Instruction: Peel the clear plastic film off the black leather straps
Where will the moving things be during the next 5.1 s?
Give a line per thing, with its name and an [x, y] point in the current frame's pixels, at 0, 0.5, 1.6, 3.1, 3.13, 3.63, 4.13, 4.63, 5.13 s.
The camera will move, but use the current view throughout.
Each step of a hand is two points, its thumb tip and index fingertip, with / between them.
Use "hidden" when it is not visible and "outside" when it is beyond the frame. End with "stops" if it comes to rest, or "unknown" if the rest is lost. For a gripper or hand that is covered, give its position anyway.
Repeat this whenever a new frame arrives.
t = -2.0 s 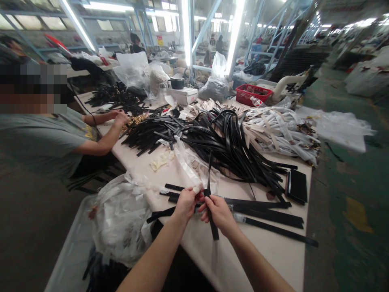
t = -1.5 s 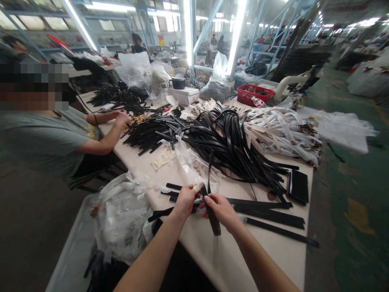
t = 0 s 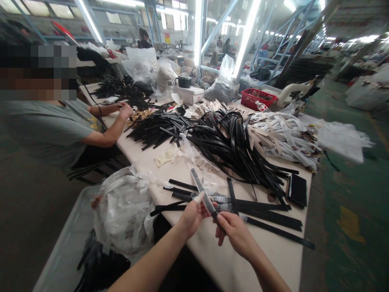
black leather strap: [222, 227] [211, 218] [206, 217] [199, 215] [199, 215] [214, 240] [213, 246] [196, 204] [214, 251]
clear plastic film sleeve: [201, 191] [191, 183] [190, 185] [194, 193] [194, 193] [196, 195] [196, 191] [195, 198] [199, 199]
left hand: [210, 197]/[214, 205] [200, 188]/[203, 196] [203, 207]/[209, 211] [187, 162]/[192, 163] [188, 164]/[193, 165] [192, 180]/[199, 183] [195, 188]/[200, 188] [193, 190]/[198, 193] [198, 191]/[205, 191]
right hand: [216, 214]/[214, 225] [211, 217]/[210, 227] [206, 222]/[207, 238] [198, 219]/[197, 220] [197, 214]/[196, 215] [196, 200]/[196, 210] [197, 198]/[195, 214] [196, 203]/[194, 215] [199, 199]/[195, 208]

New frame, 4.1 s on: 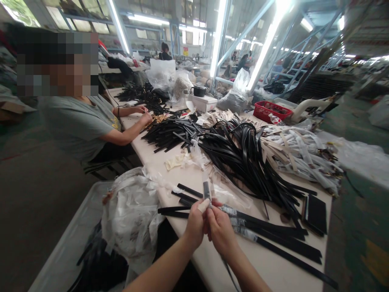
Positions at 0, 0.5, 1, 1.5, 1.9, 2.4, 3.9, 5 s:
black leather strap: [224, 261] [207, 213] [224, 268] [228, 268] [228, 267] [234, 248] [232, 211] hidden
clear plastic film sleeve: [208, 199] [206, 206] [210, 207] [213, 206] [228, 267] [227, 239] [228, 209] hidden
left hand: [207, 196]/[212, 196] [205, 197]/[209, 201] [211, 200]/[217, 200] [210, 198]/[215, 195] [216, 200]/[220, 199] [222, 202]/[225, 201] [209, 208]/[221, 197] [189, 193]/[193, 190]
right hand: [209, 207]/[205, 223] [207, 212]/[204, 224] [210, 208]/[205, 216] [212, 208]/[209, 220] [217, 197]/[215, 193] [226, 169]/[221, 173] [308, 215]/[311, 217] [258, 209]/[255, 215]

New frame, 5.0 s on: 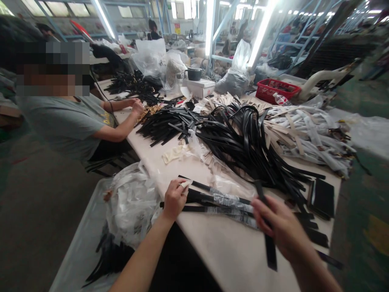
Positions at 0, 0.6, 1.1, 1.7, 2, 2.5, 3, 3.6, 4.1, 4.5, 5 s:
black leather strap: [263, 203] [269, 223] [270, 229] [271, 236] [271, 223] [273, 220] [269, 216] [250, 239] [229, 225] [229, 231] [231, 236]
clear plastic film sleeve: hidden [199, 202] [195, 200] [200, 197] [190, 190] [222, 203] [209, 185] [215, 191] [207, 188] [205, 195] [204, 198]
left hand: [186, 188]/[190, 184] [204, 206]/[208, 208] [199, 197]/[200, 201] [207, 202]/[210, 209] [199, 188]/[201, 191] [225, 202]/[228, 208] [218, 190]/[223, 197] [225, 200]/[232, 210] [224, 206]/[232, 215] [223, 211]/[232, 224] [225, 216]/[239, 229]
right hand: [258, 205]/[256, 209] [213, 199]/[212, 205] [216, 204]/[212, 210] [209, 208]/[204, 225] [216, 214]/[217, 229] [233, 212]/[236, 228] [233, 217]/[231, 228] [232, 224]/[231, 239] [230, 230]/[230, 248] [230, 237]/[230, 254] [231, 240]/[233, 261]

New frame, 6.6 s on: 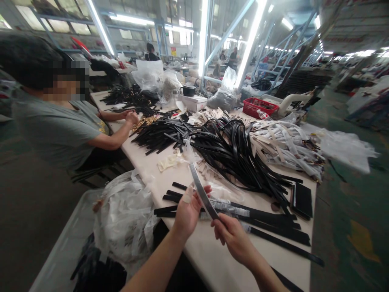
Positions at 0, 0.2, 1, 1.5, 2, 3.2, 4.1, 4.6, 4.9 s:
black leather strap: [218, 221] [214, 226] [200, 208] [237, 263] [220, 210] [232, 217] hidden hidden hidden
clear plastic film sleeve: [199, 188] [197, 202] [199, 210] [225, 246] [213, 224] [226, 214] hidden hidden hidden
clear plastic film sleeve: hidden hidden hidden hidden hidden [231, 177] [216, 198] [185, 191] [191, 193]
left hand: [195, 188]/[201, 186] [186, 174]/[188, 175] [197, 196]/[204, 199] [209, 190]/[214, 195] [225, 212]/[226, 211] [212, 206]/[214, 200] [185, 183]/[183, 178] [184, 207]/[180, 202] [187, 203]/[187, 200]
right hand: [214, 220]/[213, 231] [209, 225]/[209, 233] [202, 210]/[201, 220] [203, 177]/[206, 186] [329, 147]/[315, 147] [243, 187]/[242, 189] [234, 190]/[230, 195] unknown

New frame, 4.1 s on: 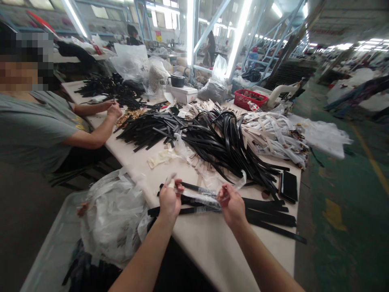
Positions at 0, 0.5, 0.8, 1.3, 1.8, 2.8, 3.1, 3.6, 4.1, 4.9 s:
black leather strap: hidden hidden [194, 146] [211, 173] [219, 213] [216, 214] [215, 216] [215, 217] [207, 218] [202, 222]
clear plastic film sleeve: [210, 193] [177, 188] [184, 190] [195, 184] [204, 189] [196, 177] [195, 178] [194, 182] [188, 187] [187, 193]
left hand: [177, 180]/[175, 175] [177, 204]/[173, 200] [180, 200]/[180, 197] [195, 197]/[194, 197] [207, 199]/[206, 201] [198, 180]/[199, 182] [199, 181]/[200, 184] [197, 185]/[196, 189] [198, 200]/[198, 204] [198, 205]/[204, 212]

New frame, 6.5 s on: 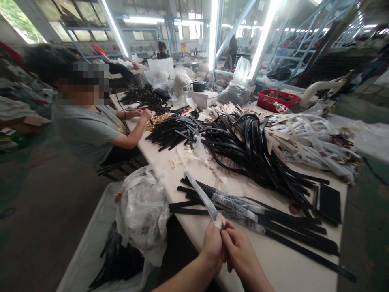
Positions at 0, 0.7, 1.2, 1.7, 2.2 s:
black leather strap: [219, 223] [223, 225] [224, 231] [225, 227] [235, 239]
clear plastic film sleeve: [201, 193] [205, 195] [204, 196] [210, 201] [216, 192]
left hand: [218, 212]/[227, 224] [221, 211]/[227, 221] [218, 211]/[222, 215] [221, 219]/[227, 224] [230, 215]/[234, 219]
right hand: [220, 231]/[223, 251] [223, 231]/[224, 245] [224, 231]/[223, 247] [224, 231]/[225, 249] [231, 194]/[226, 197]

